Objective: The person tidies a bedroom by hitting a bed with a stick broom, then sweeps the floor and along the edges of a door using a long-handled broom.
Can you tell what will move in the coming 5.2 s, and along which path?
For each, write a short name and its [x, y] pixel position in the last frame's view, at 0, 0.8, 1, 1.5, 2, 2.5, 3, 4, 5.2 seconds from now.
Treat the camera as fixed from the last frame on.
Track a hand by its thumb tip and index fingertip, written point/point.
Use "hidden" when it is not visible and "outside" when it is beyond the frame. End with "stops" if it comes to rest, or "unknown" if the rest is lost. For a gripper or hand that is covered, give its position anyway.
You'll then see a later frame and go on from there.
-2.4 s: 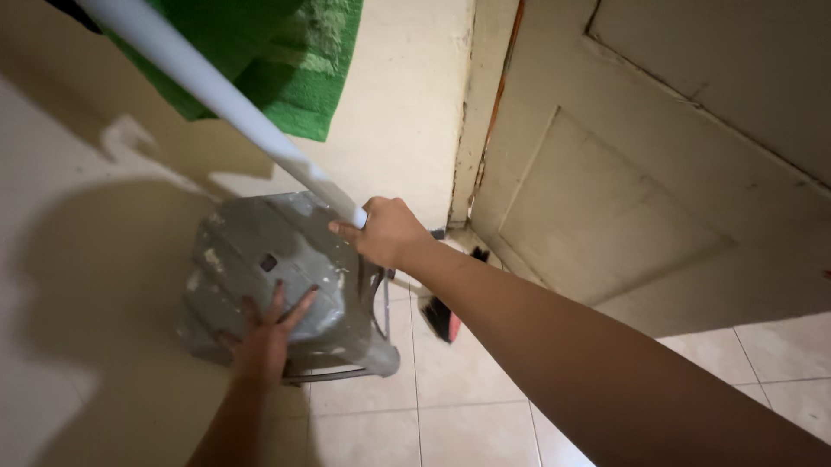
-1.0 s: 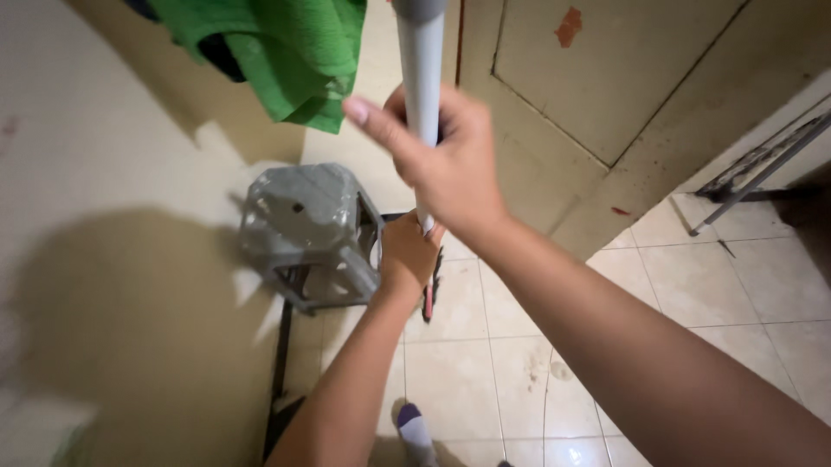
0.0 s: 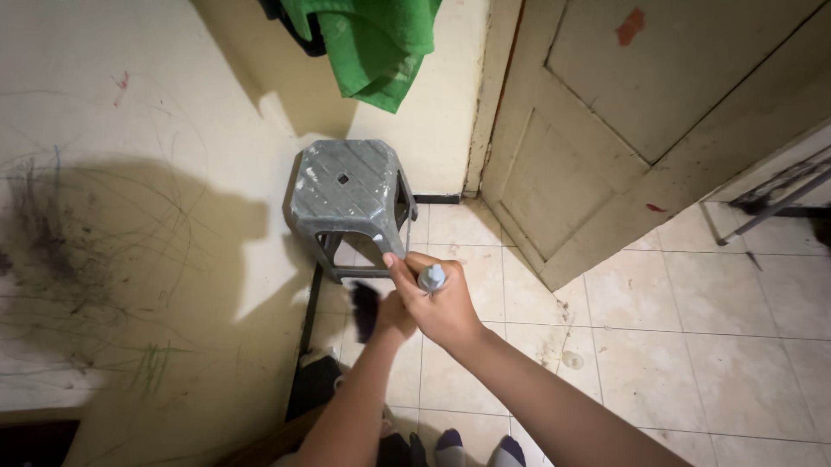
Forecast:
long-handled broom with red and black head: [400, 301] [442, 308] [466, 299] [530, 240] [550, 325] [602, 320] [473, 361] [464, 404] [512, 403]
left hand: [418, 286]/[418, 282] [484, 302]/[480, 296] [511, 295]/[510, 293] [579, 242]/[580, 241] [609, 346]/[627, 336] [698, 354]/[694, 352] [523, 378]/[529, 376] [524, 447]/[513, 443] [588, 447]/[584, 451]
right hand: [390, 260]/[409, 292] [484, 257]/[496, 295] [494, 243]/[525, 285] [774, 187]/[680, 237] [688, 324]/[656, 352] outside [602, 387]/[595, 418] outside [629, 442]/outside

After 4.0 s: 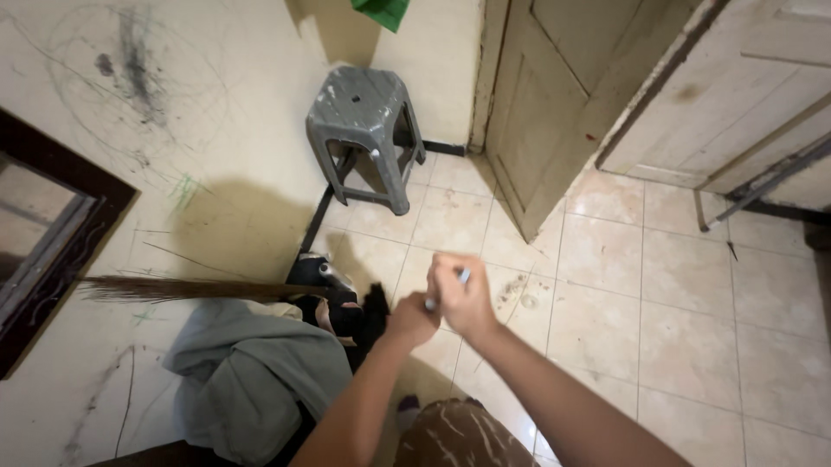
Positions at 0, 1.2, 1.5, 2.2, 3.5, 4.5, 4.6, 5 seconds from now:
long-handled broom with red and black head: [418, 307] [459, 311] [488, 273] [405, 238] [507, 96] [493, 115] stops
brown stick broom: [208, 289] [208, 289] [208, 289] [208, 289] [208, 289] [208, 289] [208, 289] [146, 294]
left hand: [438, 305]/[432, 305] [483, 304]/[483, 311] [523, 250]/[517, 243] [430, 218]/[424, 224] [517, 13]/outside [295, 260]/[279, 254] [273, 295]/[256, 289] [233, 346]/[217, 336]
right hand: [442, 265]/[443, 293] [473, 243]/[474, 272] [472, 194]/[494, 223] [403, 168]/[411, 187] outside [289, 238]/[284, 233] [274, 274]/[271, 266] [240, 336]/[217, 325]

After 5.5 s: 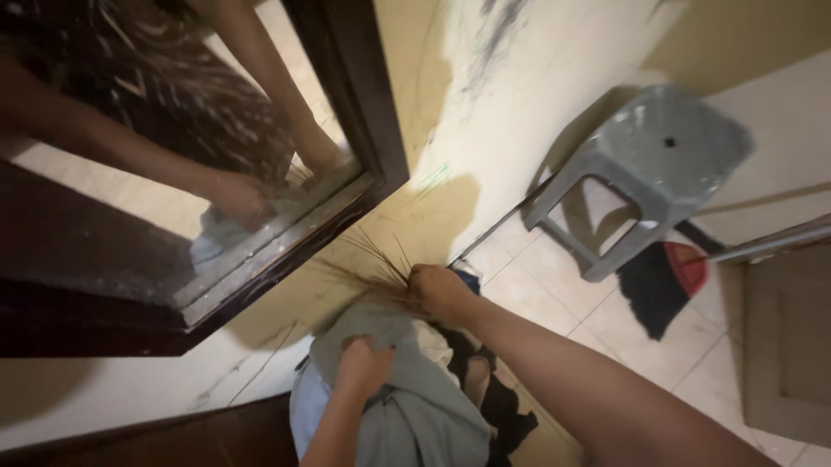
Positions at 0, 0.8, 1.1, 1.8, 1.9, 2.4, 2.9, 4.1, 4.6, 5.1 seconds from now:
brown stick broom: [413, 292] [502, 211] [648, 269] outside hidden hidden hidden outside outside outside
left hand: [393, 347]/[379, 337] [582, 257]/[550, 252] outside unknown
right hand: [416, 296]/[415, 295] [630, 228]/[616, 227] outside unknown

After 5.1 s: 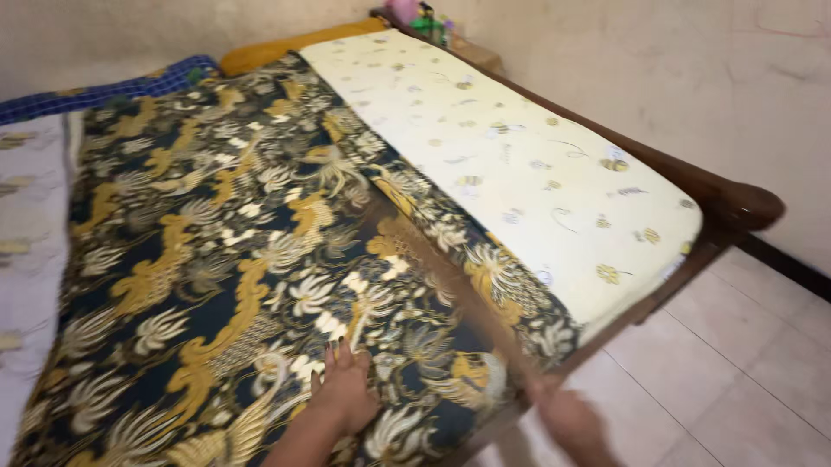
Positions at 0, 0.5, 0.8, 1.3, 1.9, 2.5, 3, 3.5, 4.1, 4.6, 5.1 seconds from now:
brown stick broom: [461, 296] [474, 271] [600, 252] [528, 266] [558, 172] [274, 274] outside outside outside [178, 262] [340, 239]
left hand: [374, 397]/[364, 352] [481, 326]/[459, 284] [510, 315]/[484, 275] [566, 293]/[546, 253] [500, 255]/[477, 218] [239, 385]/[192, 353] outside outside outside outside [317, 294]/[274, 247]
right hand: [533, 396]/[542, 387] [536, 374]/[546, 362] [637, 330]/[643, 340] [632, 338]/[646, 339] [576, 233]/[587, 254] [344, 346]/[364, 350] outside outside outside [310, 343]/[329, 335] [415, 274]/[424, 266]

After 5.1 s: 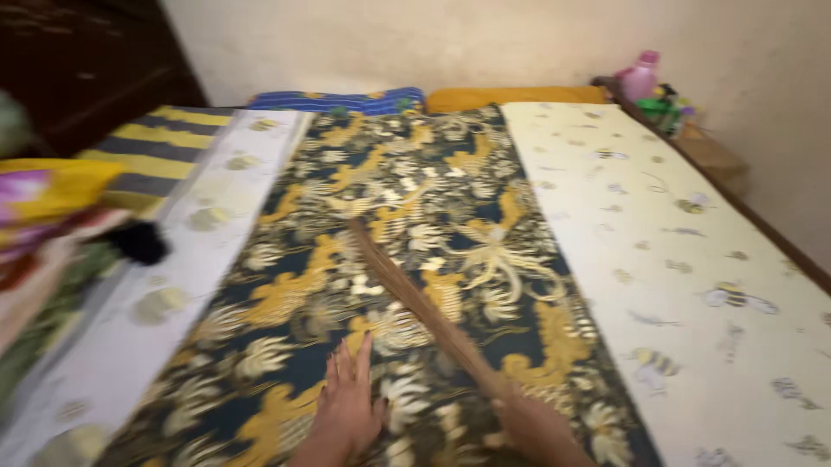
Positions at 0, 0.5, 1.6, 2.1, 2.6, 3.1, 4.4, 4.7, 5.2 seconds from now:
brown stick broom: [435, 324] [719, 276] [643, 155] [567, 185] [519, 147] [672, 178] outside [721, 339] outside
left hand: [384, 402]/[364, 333] [511, 350]/[503, 291] [557, 199]/[547, 172] [495, 206]/[492, 182] [505, 213]/[505, 188] [510, 218]/[510, 195] [722, 358]/[706, 343] [764, 386]/[746, 355] [769, 376]/[762, 341]
right hand: [499, 404]/[514, 396] [706, 351]/[705, 377] [661, 230]/[670, 246] [618, 225]/[612, 259] [560, 191]/[565, 174] [661, 200]/[666, 226] outside outside outside

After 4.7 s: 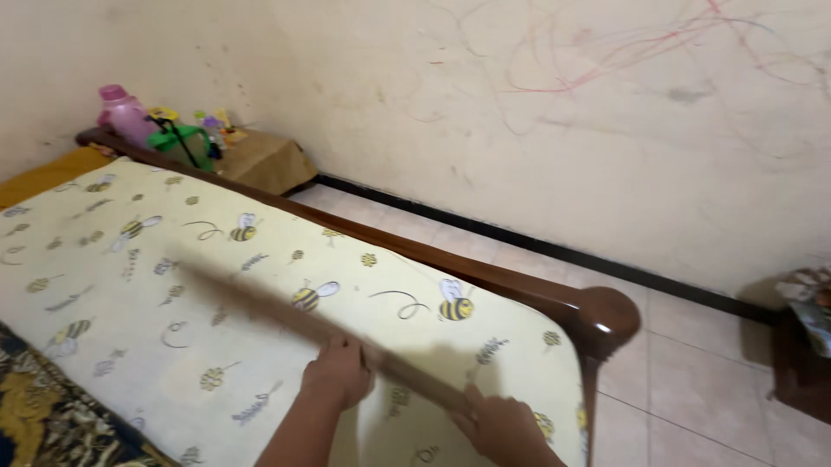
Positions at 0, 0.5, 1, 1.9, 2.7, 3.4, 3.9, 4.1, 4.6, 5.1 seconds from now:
brown stick broom: [338, 340] [376, 284] outside hidden hidden hidden hidden hidden hidden hidden
left hand: [366, 369]/[352, 344] [350, 378]/[340, 341] outside unknown
right hand: [457, 410]/[475, 395] [435, 363]/[459, 385] outside unknown

